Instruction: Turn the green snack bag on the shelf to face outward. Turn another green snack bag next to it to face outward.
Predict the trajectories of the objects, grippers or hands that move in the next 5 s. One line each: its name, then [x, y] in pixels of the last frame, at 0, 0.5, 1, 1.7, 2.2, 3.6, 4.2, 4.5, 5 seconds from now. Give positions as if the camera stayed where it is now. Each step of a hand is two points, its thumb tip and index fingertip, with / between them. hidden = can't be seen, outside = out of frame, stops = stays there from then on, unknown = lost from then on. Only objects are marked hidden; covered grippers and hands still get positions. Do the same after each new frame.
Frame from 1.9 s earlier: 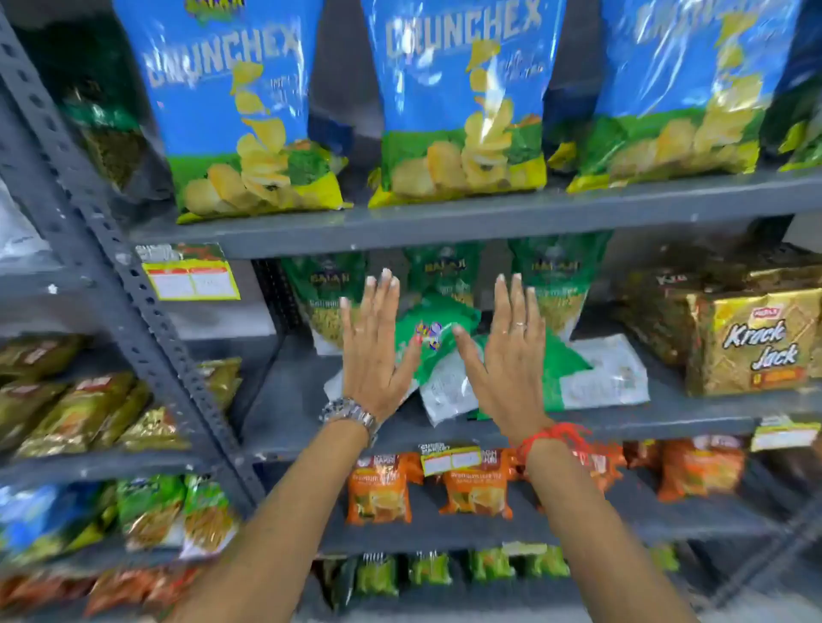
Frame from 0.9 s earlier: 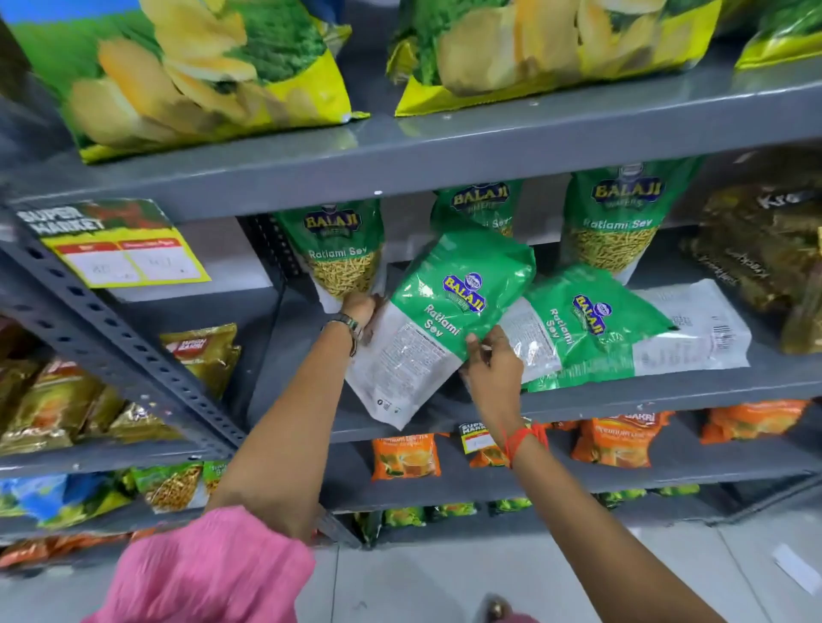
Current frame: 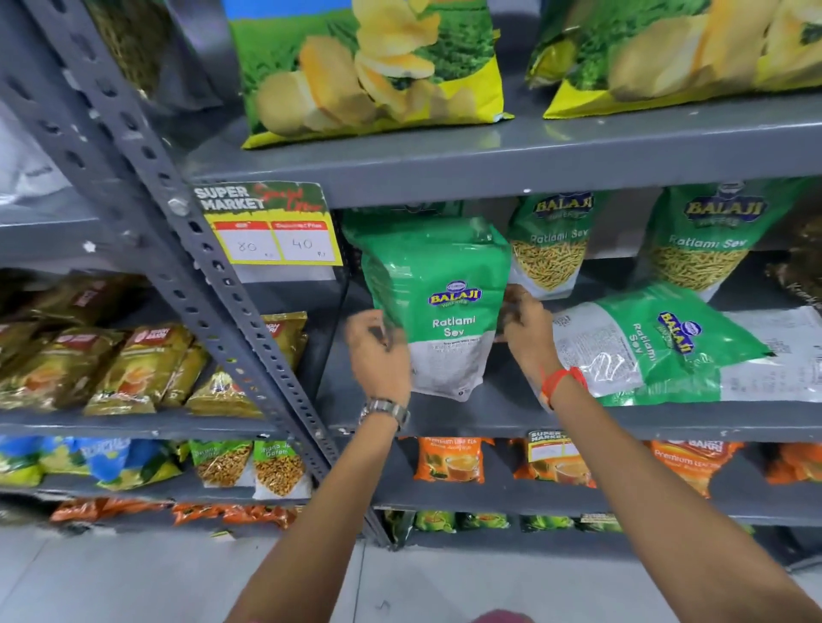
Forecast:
green Balaji Ratlami Sev bag: [437, 306] [426, 324] [405, 306] [414, 293] [414, 314] [410, 325] stops
green Balaji Ratlami Sev bag: [649, 342] [649, 342] [649, 342] [649, 342] [649, 342] [638, 344] [594, 291] [577, 286] [578, 286]
left hand: [394, 330]/[380, 315] [441, 347]/[405, 303] [361, 309]/[377, 299] [363, 287]/[377, 294] [358, 320]/[377, 318] [582, 296]/[586, 312] [516, 291]/[517, 278] [503, 311]/[509, 301] [569, 307]/[523, 301]
right hand: [505, 315]/[492, 292] [451, 332]/[471, 293] [458, 291]/[452, 285] [466, 283]/[465, 286] [469, 307]/[452, 301] [683, 364]/[688, 368] [659, 278]/[673, 281] [640, 277]/[654, 276] [647, 285]/[642, 274]

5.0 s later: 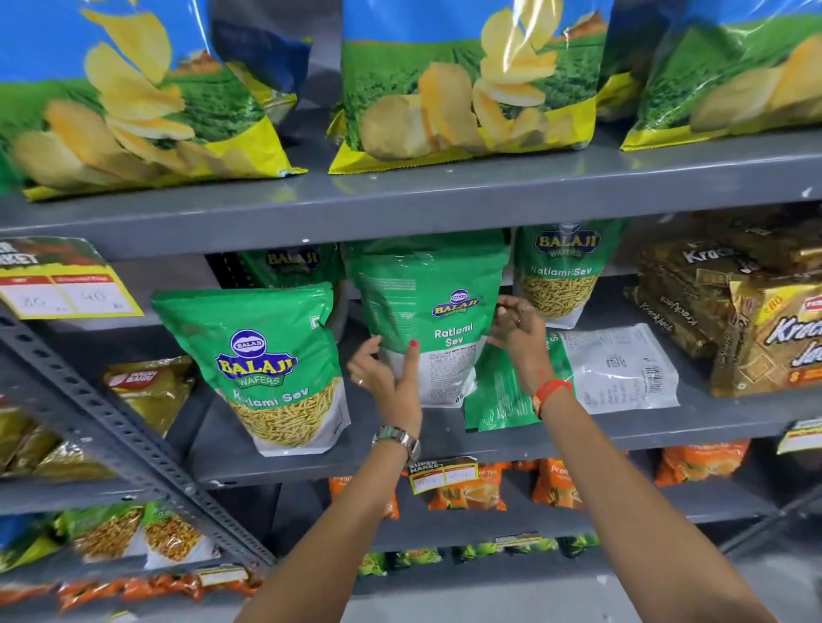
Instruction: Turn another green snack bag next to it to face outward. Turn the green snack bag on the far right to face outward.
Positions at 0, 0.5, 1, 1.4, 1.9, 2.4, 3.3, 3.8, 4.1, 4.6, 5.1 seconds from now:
green Balaji Ratlami Sev bag: [430, 319] [432, 325] [429, 319] [432, 310] [429, 320] [428, 341] [435, 347] stops
green Balaji Ratlami Sev bag: [574, 375] [574, 375] [574, 375] [574, 375] [574, 375] [574, 375] [572, 375] [596, 382] [611, 341] [599, 301] [618, 308]
left hand: [421, 339]/[385, 335] [439, 351]/[417, 318] [381, 315]/[402, 312] [366, 299]/[361, 299] [374, 330]/[382, 330] [367, 352]/[379, 347] [561, 410]/[573, 414] [571, 428]/[579, 432] [567, 388]/[574, 394] [539, 299]/[547, 306] [682, 342]/[600, 315]
right hand: [498, 314]/[493, 304] [448, 347]/[462, 320] [474, 292]/[466, 295] [478, 300]/[485, 306] [472, 306]/[463, 311] [484, 340]/[473, 339] [562, 326]/[563, 333] unknown

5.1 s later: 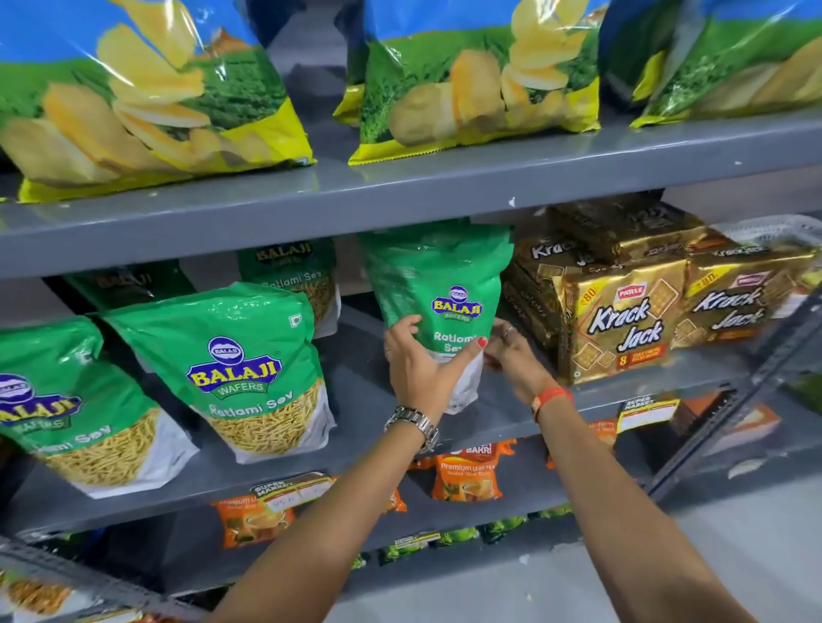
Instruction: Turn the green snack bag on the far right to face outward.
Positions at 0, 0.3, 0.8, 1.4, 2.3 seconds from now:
green Balaji Ratlami Sev bag: [439, 312] [424, 317] [421, 311] [423, 302] [448, 331]
left hand: [484, 343]/[422, 320] [448, 337]/[402, 311] [402, 310]/[412, 304] [374, 298]/[388, 283] [402, 334]/[401, 332]
right hand: [479, 342]/[477, 325] [442, 367]/[448, 346] [459, 290]/[451, 282] [470, 292]/[465, 293] [504, 329]/[492, 326]

